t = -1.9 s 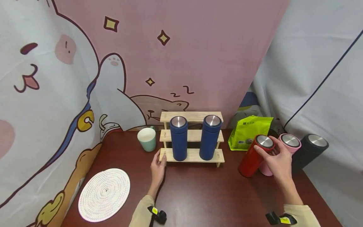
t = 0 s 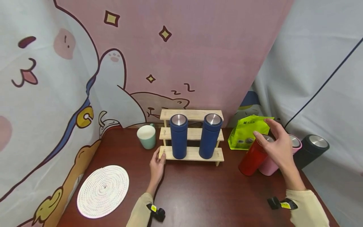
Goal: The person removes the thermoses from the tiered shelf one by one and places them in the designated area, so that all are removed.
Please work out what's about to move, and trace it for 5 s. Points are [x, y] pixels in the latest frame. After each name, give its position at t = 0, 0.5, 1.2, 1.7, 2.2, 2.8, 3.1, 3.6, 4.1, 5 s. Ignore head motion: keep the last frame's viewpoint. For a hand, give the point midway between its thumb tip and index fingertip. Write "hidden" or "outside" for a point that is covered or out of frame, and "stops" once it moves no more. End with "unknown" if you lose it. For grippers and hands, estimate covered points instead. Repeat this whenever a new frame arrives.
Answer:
navy blue thermos: [210, 136] [210, 136] [210, 136] [210, 136] [210, 136] [211, 137] [214, 139] [219, 144] [227, 150] [239, 162]
right hand: [265, 125] [250, 113] [224, 113] [217, 118] [215, 121] [216, 123] [220, 125] [227, 130] [236, 135] [250, 147]

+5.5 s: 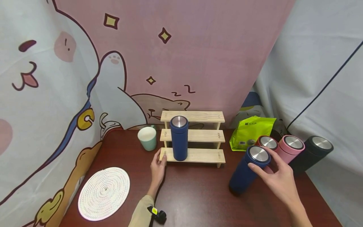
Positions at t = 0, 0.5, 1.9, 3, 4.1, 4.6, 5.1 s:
navy blue thermos: [248, 170] [256, 174] [289, 180] [320, 181] [325, 179] [320, 178] [320, 178]
right hand: [260, 155] [269, 159] [310, 167] [348, 169] [352, 165] [354, 146] [324, 128]

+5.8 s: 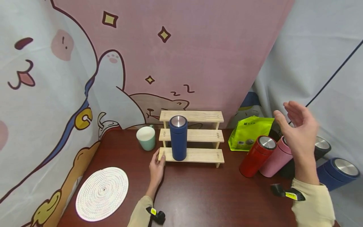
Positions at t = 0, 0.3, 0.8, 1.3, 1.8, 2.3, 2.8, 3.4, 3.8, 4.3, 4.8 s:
navy blue thermos: [179, 138] [179, 138] [179, 138] [179, 138] [179, 138] [179, 138] [179, 138] [180, 139] [184, 139] [194, 141] [203, 145]
right hand: [287, 107] [272, 104] [253, 102] [230, 107] [212, 110] [195, 115] [184, 121] [183, 126] [188, 126] [200, 128] [210, 131]

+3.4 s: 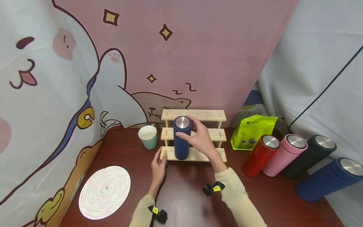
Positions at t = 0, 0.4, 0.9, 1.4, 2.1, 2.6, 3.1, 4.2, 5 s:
navy blue thermos: [182, 138] [186, 138] [196, 140] [205, 144] [217, 148] [228, 154] [238, 161] [264, 177] [282, 181]
right hand: [185, 125] [190, 125] [202, 127] [212, 130] [225, 135] [237, 141] [248, 147] [279, 162] [300, 168]

